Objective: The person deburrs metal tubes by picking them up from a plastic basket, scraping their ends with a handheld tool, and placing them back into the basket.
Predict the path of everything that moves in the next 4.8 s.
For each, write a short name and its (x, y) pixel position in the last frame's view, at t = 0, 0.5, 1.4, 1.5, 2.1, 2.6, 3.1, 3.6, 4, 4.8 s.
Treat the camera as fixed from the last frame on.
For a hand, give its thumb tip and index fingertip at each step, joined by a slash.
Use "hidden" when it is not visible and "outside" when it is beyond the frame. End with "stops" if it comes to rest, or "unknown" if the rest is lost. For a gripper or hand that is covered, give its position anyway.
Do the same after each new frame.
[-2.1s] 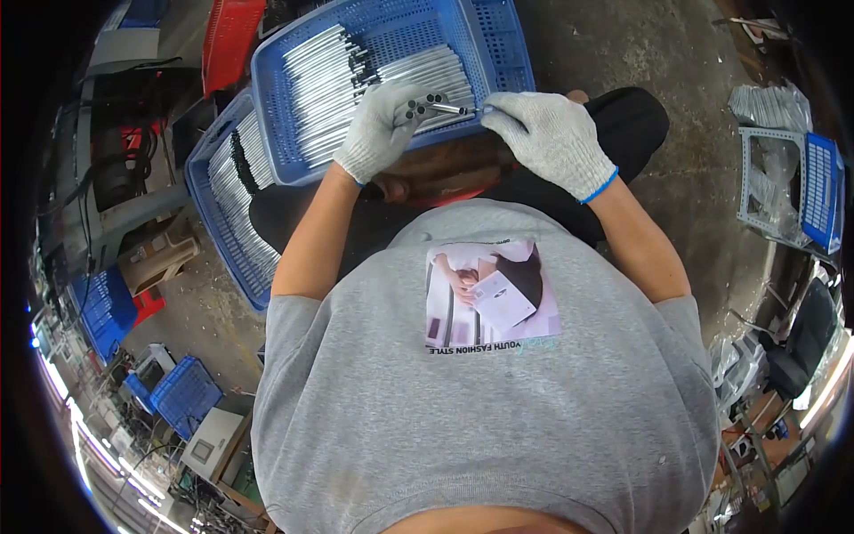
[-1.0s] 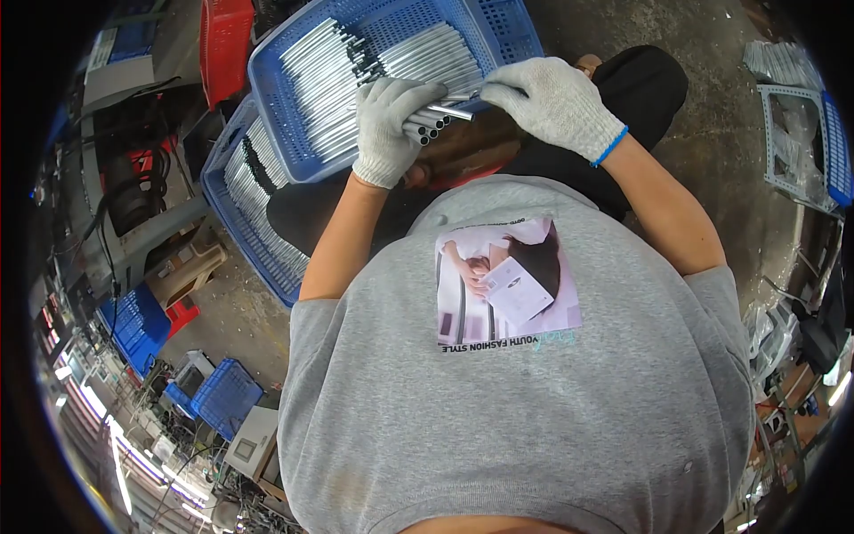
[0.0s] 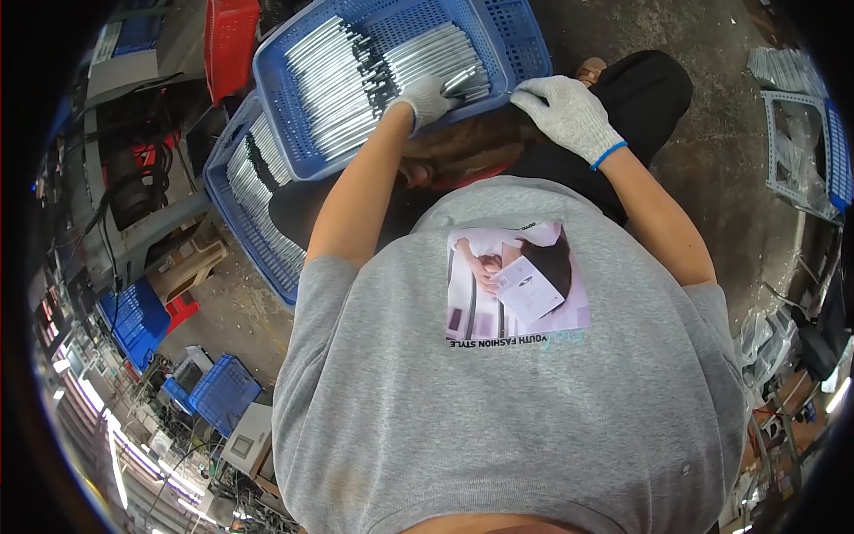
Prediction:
large bunch of silver metal tubes: (450, 87) (443, 81) (440, 95) (440, 95) (436, 101) (449, 81) (448, 83) (443, 78) (442, 83) (446, 96)
left hand: (454, 101)/(447, 96) (445, 99)/(450, 93) (438, 99)/(455, 81) (436, 99)/(455, 80) (439, 103)/(453, 83) (451, 96)/(446, 87) (454, 104)/(440, 101) (450, 97)/(448, 95) (447, 101)/(446, 100) (439, 101)/(454, 85)

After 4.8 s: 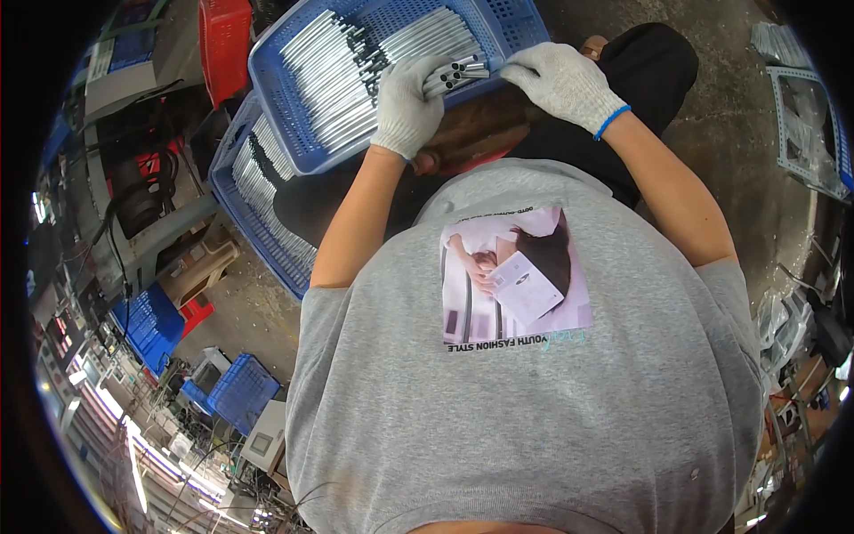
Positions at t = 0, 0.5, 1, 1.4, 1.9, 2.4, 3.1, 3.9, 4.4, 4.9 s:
blue-handled deburring tool: (504, 67) (503, 65) (510, 58) (515, 73) (507, 70) (504, 74) (501, 75) (501, 73) (501, 73) (507, 108)
large bunch of silver metal tubes: (442, 77) (441, 82) (446, 62) (452, 68) (440, 67) (435, 71) (437, 81) (429, 89) (418, 93) (330, 53)
left hand: (435, 83)/(449, 66) (448, 84)/(452, 69) (455, 76)/(449, 70) (454, 87)/(447, 80) (446, 84)/(453, 71) (441, 85)/(448, 76) (435, 89)/(451, 74) (429, 95)/(452, 77) (400, 95)/(412, 76) (328, 63)/(327, 50)
right hand: (507, 73)/(516, 74) (507, 72)/(513, 71) (511, 67)/(519, 69) (518, 77)/(526, 79) (510, 76)/(516, 75) (508, 82)/(512, 73) (506, 82)/(509, 77) (503, 81)/(508, 80) (497, 82)/(501, 81) (503, 117)/(506, 109)

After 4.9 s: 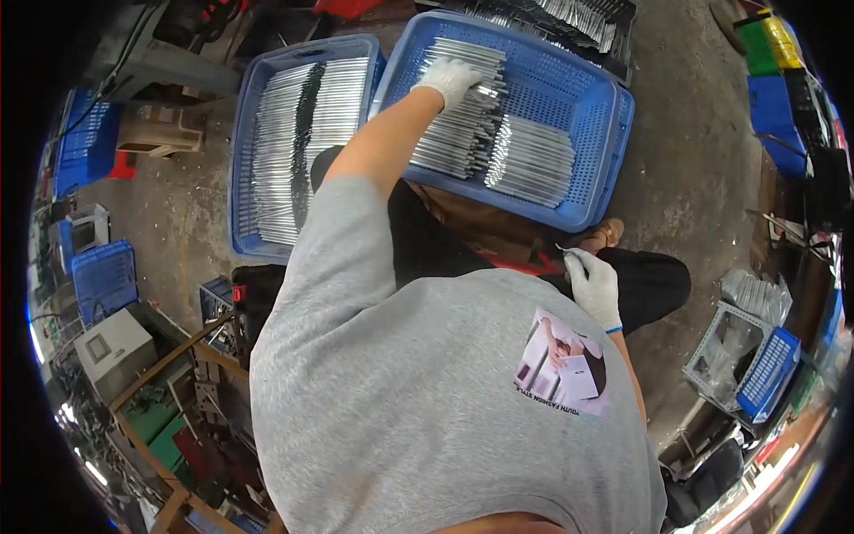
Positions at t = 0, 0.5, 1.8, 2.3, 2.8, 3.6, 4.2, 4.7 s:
blue-handled deburring tool: (572, 256) (667, 252) (700, 274) (684, 257) (678, 273) (662, 275) (632, 284) (629, 286)
large bunch of silver metal tubes: (472, 85) (481, 76) (458, 71) (458, 73) (458, 73) hidden hidden hidden
left hand: (463, 91)/(473, 81) (515, 82)/(525, 88) (452, 93)/(454, 80) (512, 112)/(508, 103) (502, 134)/(498, 124) (551, 159)/(547, 143) (542, 175)/(535, 165) (468, 124)/(467, 118)
right hand: (568, 261)/(568, 255) (653, 252)/(650, 239) (770, 258)/(758, 246) (732, 236)/(718, 229) (725, 249)/(713, 244) (689, 254)/(669, 246) (636, 258)/(620, 258) (629, 267)/(614, 269)

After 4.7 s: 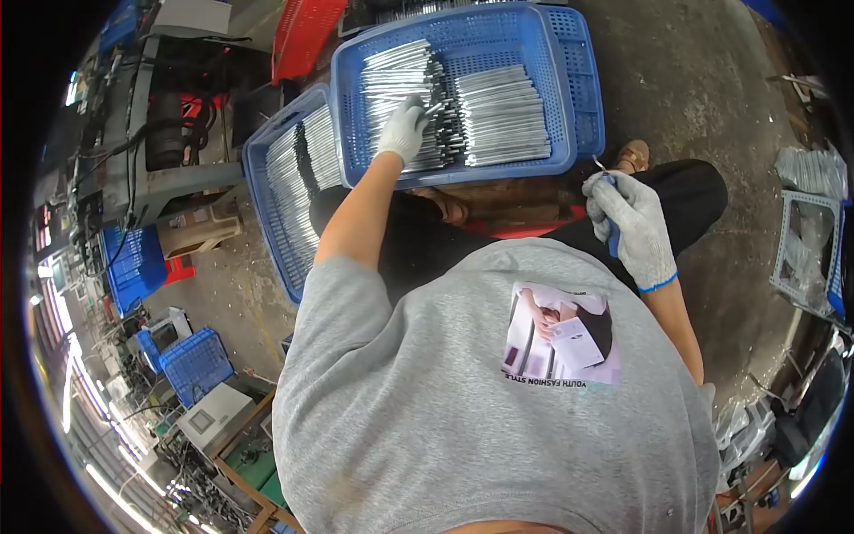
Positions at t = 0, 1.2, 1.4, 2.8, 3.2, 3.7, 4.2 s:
blue-handled deburring tool: (611, 207) (569, 194) (574, 187) (566, 200) (569, 190) (580, 171) (578, 181)
small bunch of silver metal tubes: (428, 112) (522, 179) (525, 181) (520, 183) (522, 183) (509, 142) (512, 140)
left hand: (423, 118)/(422, 112) (527, 184)/(534, 181) (532, 188)/(539, 184) (533, 190)/(542, 181) (526, 190)/(537, 178) (521, 147)/(521, 137) (513, 148)/(509, 136)
right hand: (598, 184)/(587, 194) (576, 200)/(573, 191) (580, 196)/(576, 186) (575, 205)/(573, 199) (576, 197)/(572, 195) (582, 183)/(576, 179) (581, 190)/(580, 183)

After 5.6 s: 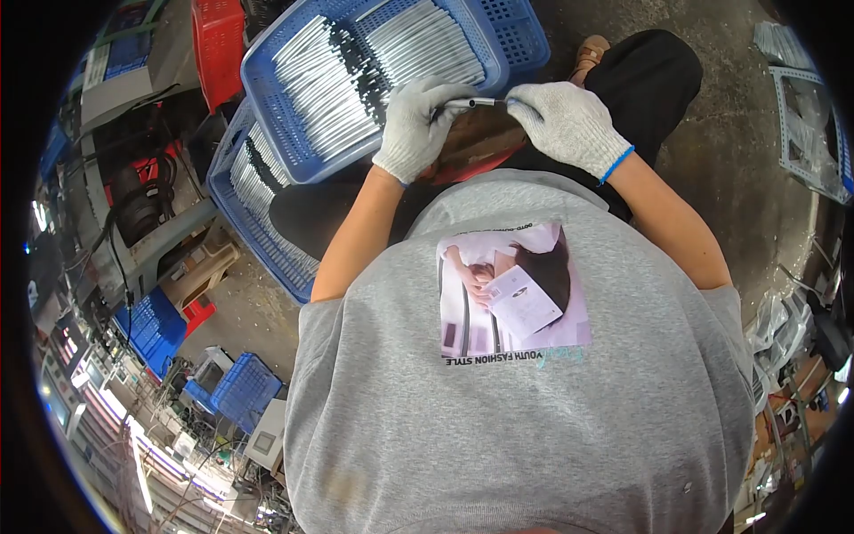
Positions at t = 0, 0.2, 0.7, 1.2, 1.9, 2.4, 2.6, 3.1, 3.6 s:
small bunch of silver metal tubes: (447, 104) (439, 107) (440, 109) (439, 107) (443, 78) (438, 78) (438, 82) (442, 88) (442, 96)
left hand: (459, 109)/(472, 96) (454, 109)/(468, 94) (452, 106)/(468, 92) (451, 102)/(463, 90) (437, 86)/(434, 84) (439, 88)/(444, 83) (439, 93)/(443, 91) (441, 98)/(455, 86) (446, 101)/(455, 87)

